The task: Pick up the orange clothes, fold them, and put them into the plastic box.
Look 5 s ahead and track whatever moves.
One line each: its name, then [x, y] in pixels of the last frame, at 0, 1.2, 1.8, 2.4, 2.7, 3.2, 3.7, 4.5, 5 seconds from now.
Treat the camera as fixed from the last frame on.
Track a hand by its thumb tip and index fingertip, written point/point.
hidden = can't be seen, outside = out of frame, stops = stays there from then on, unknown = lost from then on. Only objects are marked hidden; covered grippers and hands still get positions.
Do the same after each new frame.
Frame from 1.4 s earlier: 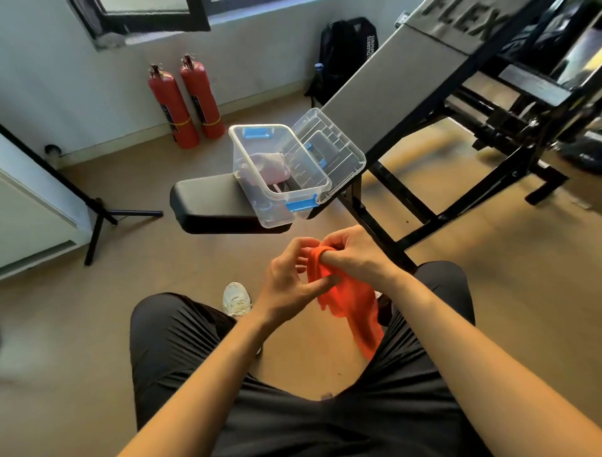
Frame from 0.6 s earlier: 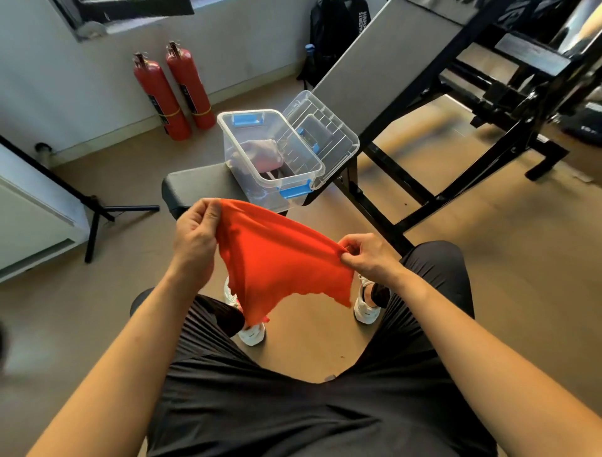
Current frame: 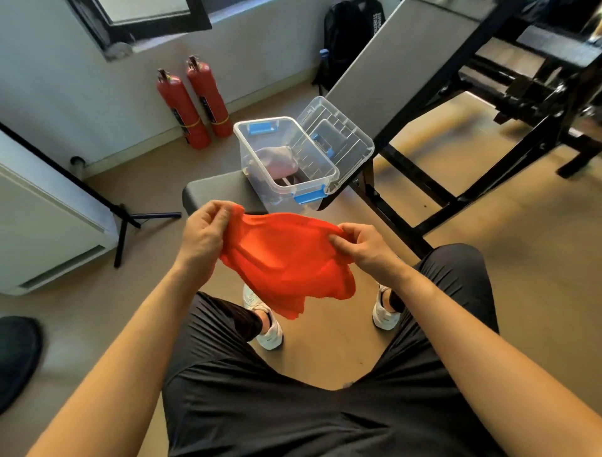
orange cloth: [287, 258] [309, 268] [309, 259] [317, 307] [317, 310] [330, 280] [344, 255] [308, 237] [319, 261]
left hand: [230, 206]/[240, 209] [234, 251]/[233, 246] [259, 237]/[258, 240] [297, 251]/[301, 254] [303, 253]/[309, 256] [328, 300]/[330, 256] [309, 269]/[321, 262] [250, 199]/[257, 203] [267, 236]/[266, 234]
right hand: [328, 236]/[323, 239] [395, 203]/[398, 210] [355, 215]/[353, 213] [305, 269]/[302, 252] [315, 268]/[311, 253] [338, 247]/[328, 244] [367, 202]/[360, 198] [368, 198]/[362, 194] [370, 220]/[369, 214]

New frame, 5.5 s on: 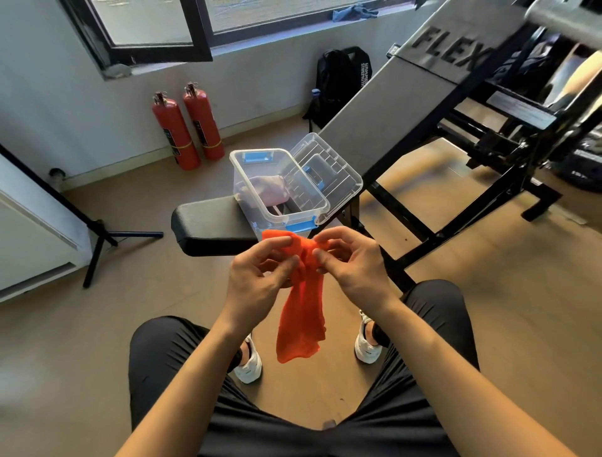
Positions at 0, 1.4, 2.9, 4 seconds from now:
orange cloth: [302, 294] [331, 283] [305, 261] [354, 258]
left hand: [296, 259]/[293, 240] [313, 270]/[308, 232] [291, 197]/[290, 201] [326, 282]/[323, 285]
right hand: [311, 253]/[314, 239] [349, 230]/[350, 232] [337, 225]/[332, 223] [410, 182]/[404, 174]

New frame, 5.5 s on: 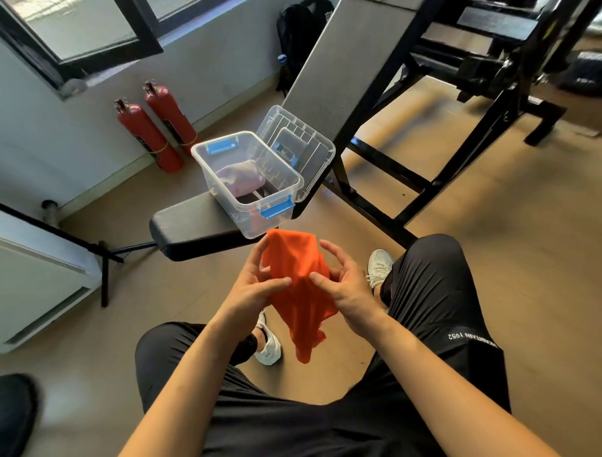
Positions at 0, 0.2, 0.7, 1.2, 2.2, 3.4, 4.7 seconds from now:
orange cloth: [299, 285] [301, 286] [304, 271] [299, 270] [285, 291] [337, 269] [294, 289]
left hand: [296, 283]/[277, 236] [290, 284]/[276, 249] [280, 274]/[284, 249] [274, 248]/[269, 243] [273, 243]/[269, 238] [296, 307]/[293, 302] [297, 303]/[289, 282]
right hand: [309, 271]/[320, 240] [311, 264]/[311, 240] [314, 248]/[300, 244] [295, 224]/[287, 225] [276, 244]/[272, 235] [393, 193]/[395, 193] [310, 308]/[299, 291]

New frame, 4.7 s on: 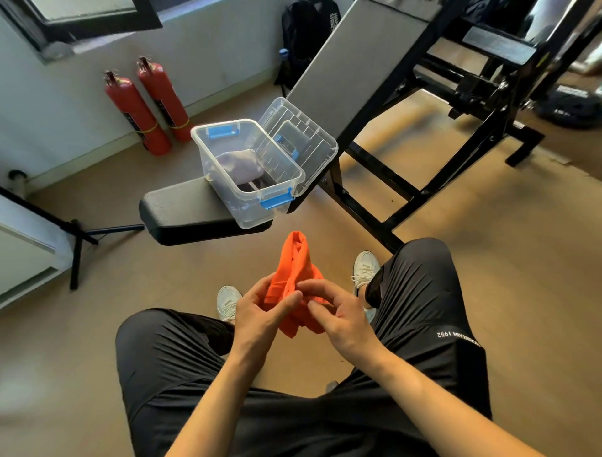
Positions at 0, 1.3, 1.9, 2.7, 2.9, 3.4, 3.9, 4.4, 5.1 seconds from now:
orange cloth: [295, 280] [310, 304] [310, 317] [299, 290] [293, 268] [273, 192] [247, 161] [242, 188] [249, 187]
left hand: [299, 294]/[290, 273] [293, 308]/[278, 281] [314, 311]/[303, 280] [294, 296]/[287, 272] [295, 278]/[281, 253] [268, 197]/[251, 180] [235, 184]/[228, 170] [226, 196]/[218, 183] [235, 195]/[228, 180]
right hand: [310, 300]/[300, 283] [314, 295]/[313, 284] [314, 310]/[307, 281] [307, 275]/[303, 240] [302, 254]/[301, 218] [289, 201]/[280, 168] [259, 163]/[246, 141] [254, 183]/[240, 170] [255, 195]/[244, 188]

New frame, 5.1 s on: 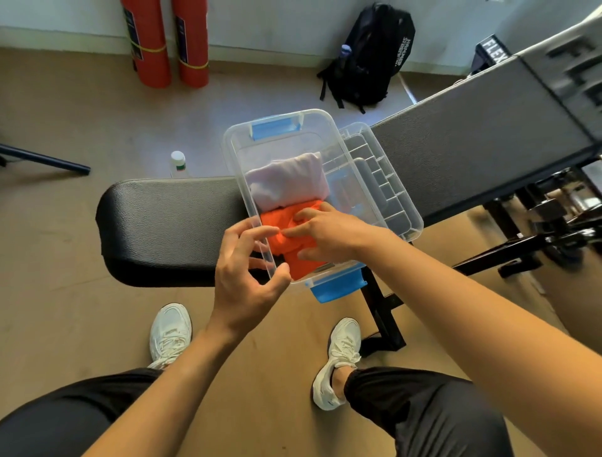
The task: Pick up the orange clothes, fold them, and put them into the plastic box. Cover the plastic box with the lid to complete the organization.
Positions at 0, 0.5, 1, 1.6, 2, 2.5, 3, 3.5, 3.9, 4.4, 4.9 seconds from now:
clear plastic box with blue latches: [301, 198] [293, 201] [295, 201] [299, 204] [304, 210] [293, 211] [291, 207] [296, 203] [302, 203] [300, 205] [299, 209]
clear plastic lid with blue handle: [365, 187] [353, 189] [339, 201] [366, 180] [361, 197] [329, 212] [314, 199] [317, 199] [321, 203] [322, 204] [323, 209]
left hand: [284, 264]/[280, 231] [278, 250]/[273, 209] [287, 247]/[280, 211] [289, 247]/[281, 209] [313, 273]/[297, 213] [303, 266]/[278, 206] [300, 262]/[272, 202] [300, 258]/[278, 205] [305, 263]/[286, 209] [307, 259]/[284, 205] [304, 249]/[294, 193]
right hand: [297, 253]/[280, 230] [377, 198]/[384, 184] [380, 212]/[384, 207] [398, 191]/[400, 183] [362, 215]/[380, 197] [299, 254]/[313, 210] [295, 241]/[295, 207] [312, 318]/[334, 257] [337, 302]/[340, 266] [316, 197]/[327, 169] [298, 120]/[297, 123]

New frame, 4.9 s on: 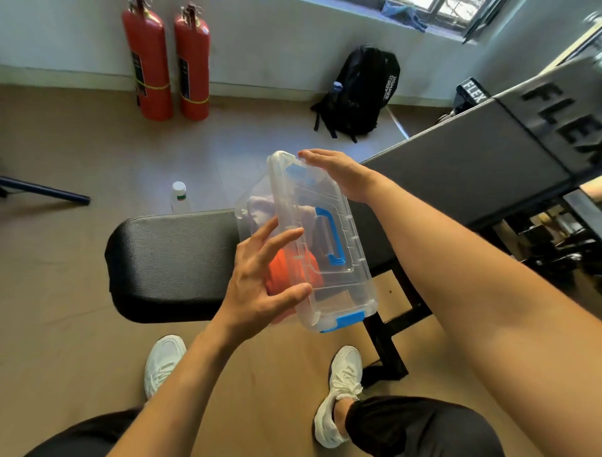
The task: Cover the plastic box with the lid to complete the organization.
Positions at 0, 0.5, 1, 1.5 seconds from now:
left hand: [309, 284]/[299, 229] [309, 283]/[297, 228] [312, 284]/[300, 229] [310, 285]/[278, 223]
right hand: [299, 158]/[298, 160] [298, 168]/[300, 162] [300, 169]/[305, 167] [338, 258]/[353, 233]

